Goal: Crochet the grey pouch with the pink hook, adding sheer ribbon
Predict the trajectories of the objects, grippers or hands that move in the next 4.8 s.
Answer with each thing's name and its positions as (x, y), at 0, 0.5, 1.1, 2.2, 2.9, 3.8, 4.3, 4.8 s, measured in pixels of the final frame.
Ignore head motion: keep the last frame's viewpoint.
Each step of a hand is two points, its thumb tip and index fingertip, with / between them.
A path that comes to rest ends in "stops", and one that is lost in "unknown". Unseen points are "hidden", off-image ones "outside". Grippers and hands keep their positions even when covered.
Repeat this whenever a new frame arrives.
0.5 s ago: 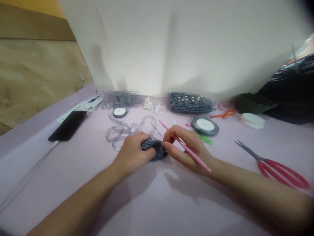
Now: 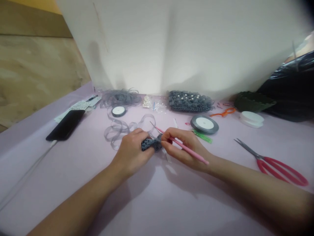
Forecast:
grey crocheted pouch in progress: (153, 144) (154, 144) (153, 146) (159, 159) (159, 159) (159, 156) (157, 149) (152, 146)
pink crochet hook: (183, 146) (183, 147) (177, 148) (182, 139) (182, 142) (183, 144) (195, 147) (189, 161)
left hand: (150, 146)/(148, 149) (150, 146)/(149, 150) (149, 147)/(145, 150) (157, 154)/(156, 155) (157, 155)/(158, 154) (156, 152)/(156, 152) (154, 147)/(154, 147) (152, 143)/(152, 143)
right hand: (164, 145)/(166, 148) (170, 144)/(169, 146) (164, 142)/(162, 142) (164, 142)/(164, 138) (169, 137)/(166, 140) (166, 142)/(168, 145) (177, 139)/(168, 139) (172, 146)/(164, 151)

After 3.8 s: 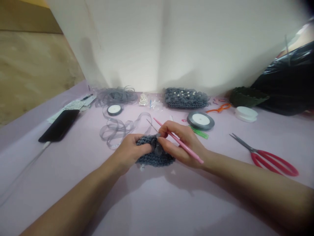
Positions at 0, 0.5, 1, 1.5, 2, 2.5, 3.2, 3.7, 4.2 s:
grey crocheted pouch in progress: (155, 153) (153, 147) (149, 144) (150, 144) (151, 143) (150, 142) (150, 142) (150, 141) (152, 145)
pink crochet hook: (179, 141) (191, 143) (185, 157) (182, 154) (185, 153) (185, 152) (187, 154) (188, 154) (179, 148)
left hand: (153, 149)/(153, 149) (151, 144)/(150, 145) (148, 141)/(148, 141) (148, 141)/(148, 141) (146, 140)/(147, 141) (144, 140)/(146, 140) (144, 140)/(146, 141) (143, 140)/(147, 141) (147, 143)/(149, 144)
right hand: (162, 139)/(164, 142) (173, 136)/(163, 136) (167, 143)/(160, 149) (166, 142)/(156, 135) (168, 142)/(155, 129) (170, 141)/(156, 128) (171, 144)/(153, 135) (170, 145)/(153, 135) (166, 140)/(155, 130)

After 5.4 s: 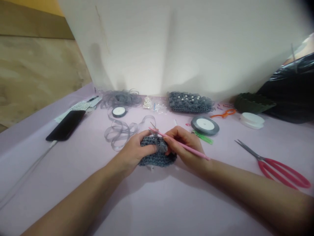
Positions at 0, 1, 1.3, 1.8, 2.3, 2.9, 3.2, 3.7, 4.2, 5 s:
grey crocheted pouch in progress: (158, 154) (157, 153) (158, 153) (158, 152) (158, 153) (157, 153) (159, 149) (156, 151) (151, 151) (153, 148)
pink crochet hook: (180, 144) (178, 136) (181, 139) (180, 140) (180, 139) (183, 137) (185, 136) (184, 137) (187, 141) (178, 159)
left hand: (162, 147)/(163, 133) (158, 146)/(160, 132) (158, 147)/(160, 132) (158, 147)/(153, 127) (159, 146)/(157, 129) (162, 144)/(167, 137) (148, 126)/(155, 129) (154, 140)/(152, 120) (150, 137)/(149, 118) (153, 141)/(152, 120)
right hand: (165, 139)/(168, 143) (166, 135)/(166, 134) (168, 133)/(168, 139) (167, 131)/(169, 146) (169, 129)/(170, 144) (172, 127)/(172, 142) (174, 126)/(175, 141) (173, 127)/(173, 140) (173, 133)/(168, 145) (162, 145)/(166, 151)

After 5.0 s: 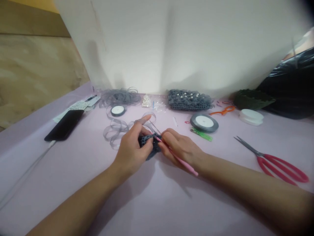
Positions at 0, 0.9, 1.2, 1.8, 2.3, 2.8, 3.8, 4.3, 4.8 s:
grey crocheted pouch in progress: (152, 146) (150, 150) (153, 153) (145, 149) (146, 153) (161, 154) (154, 156) (149, 157) (141, 161)
pink crochet hook: (177, 157) (178, 149) (178, 153) (182, 147) (185, 144) (181, 138) (178, 148) (180, 150) (179, 150)
left hand: (152, 139)/(151, 118) (154, 137)/(147, 116) (160, 136)/(151, 123) (147, 137)/(150, 120) (147, 138)/(153, 125) (146, 124)/(153, 129) (156, 138)/(157, 124) (155, 141)/(155, 125) (145, 145)/(153, 132)
right hand: (161, 143)/(165, 149) (166, 145)/(168, 149) (164, 141)/(170, 148) (169, 141)/(167, 148) (170, 137)/(168, 148) (169, 131)/(174, 143) (167, 145)/(170, 147) (167, 147)/(170, 148) (167, 149)/(169, 151)

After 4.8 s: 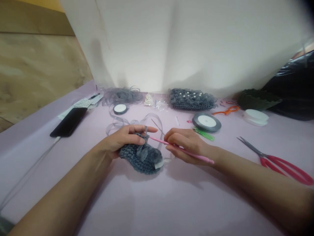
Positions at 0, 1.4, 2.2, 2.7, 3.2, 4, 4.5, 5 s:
grey crocheted pouch in progress: (143, 158) (161, 155) (160, 154) (158, 157) (158, 154) (160, 158) (160, 157) (162, 154)
pink crochet hook: (181, 149) (177, 136) (181, 141) (179, 145) (180, 144) (178, 145) (179, 147) (179, 141)
left hand: (147, 143)/(155, 130) (149, 126)/(152, 123) (158, 131)/(159, 121) (154, 130)/(157, 127) (152, 123)/(157, 129) (165, 149)/(156, 121) (164, 151)/(153, 118) (164, 146)/(152, 109)
right hand: (168, 147)/(171, 150) (167, 129)/(172, 141) (169, 133)/(171, 140) (168, 140)/(168, 145) (169, 140)/(169, 142) (166, 141)/(168, 144) (165, 143)/(168, 144) (167, 133)/(169, 141)

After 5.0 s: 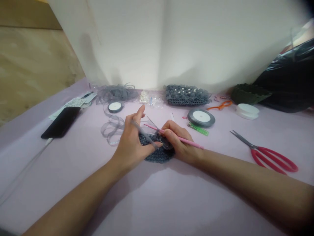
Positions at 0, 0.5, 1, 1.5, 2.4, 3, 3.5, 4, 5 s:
grey crocheted pouch in progress: (158, 150) (153, 153) (148, 154) (148, 149) (149, 148) (146, 145) (149, 144) (150, 145) (144, 154)
pink crochet hook: (174, 136) (174, 142) (174, 149) (180, 149) (182, 130) (182, 133) (183, 131) (183, 132) (175, 152)
loose sheer grey ribbon: (114, 129) (116, 130) (115, 129) (114, 129) (113, 127) (112, 126) (117, 117) (118, 122) (115, 128)
left hand: (159, 143)/(146, 106) (159, 142)/(144, 114) (154, 148)/(145, 115) (150, 142)/(142, 114) (153, 138)/(145, 112) (142, 117)/(142, 110) (135, 114)/(134, 106) (136, 112)/(144, 111) (151, 150)/(147, 118)
right hand: (162, 130)/(164, 137) (162, 138)/(163, 141) (162, 147)/(158, 152) (166, 143)/(159, 147) (170, 123)/(162, 135) (168, 123)/(162, 134) (170, 123)/(162, 134) (169, 124)/(163, 135) (161, 151)/(162, 156)

